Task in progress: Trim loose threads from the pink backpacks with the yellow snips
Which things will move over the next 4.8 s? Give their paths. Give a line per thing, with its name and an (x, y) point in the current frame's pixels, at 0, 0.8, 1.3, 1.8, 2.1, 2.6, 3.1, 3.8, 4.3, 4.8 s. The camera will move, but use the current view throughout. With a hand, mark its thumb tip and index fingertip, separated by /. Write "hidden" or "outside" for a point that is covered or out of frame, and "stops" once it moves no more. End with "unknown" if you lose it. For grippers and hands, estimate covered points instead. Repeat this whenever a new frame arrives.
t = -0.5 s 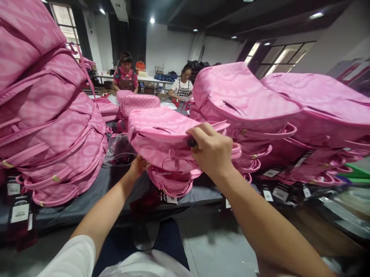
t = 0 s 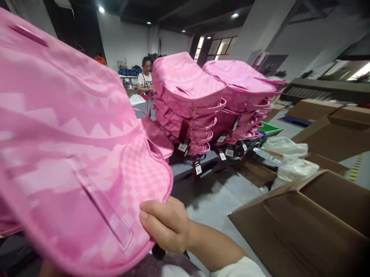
pink patterned backpack: (75, 154) (106, 192) (107, 192) (107, 191) (101, 189) (110, 188) (112, 186) (108, 185) stops
yellow-green snips with black end: (162, 156) (172, 196) (124, 190) (147, 189) (141, 186) (150, 183) (145, 187) (151, 180) (148, 175) (148, 174)
right hand: (157, 226)/(142, 221) (163, 196)/(163, 193) (124, 193)/(117, 189) (144, 189)/(139, 181) (141, 190)/(134, 181) (146, 188)/(146, 177) (146, 191)/(141, 181) (145, 182)/(144, 175) (138, 175)/(140, 177) (137, 176)/(139, 177)

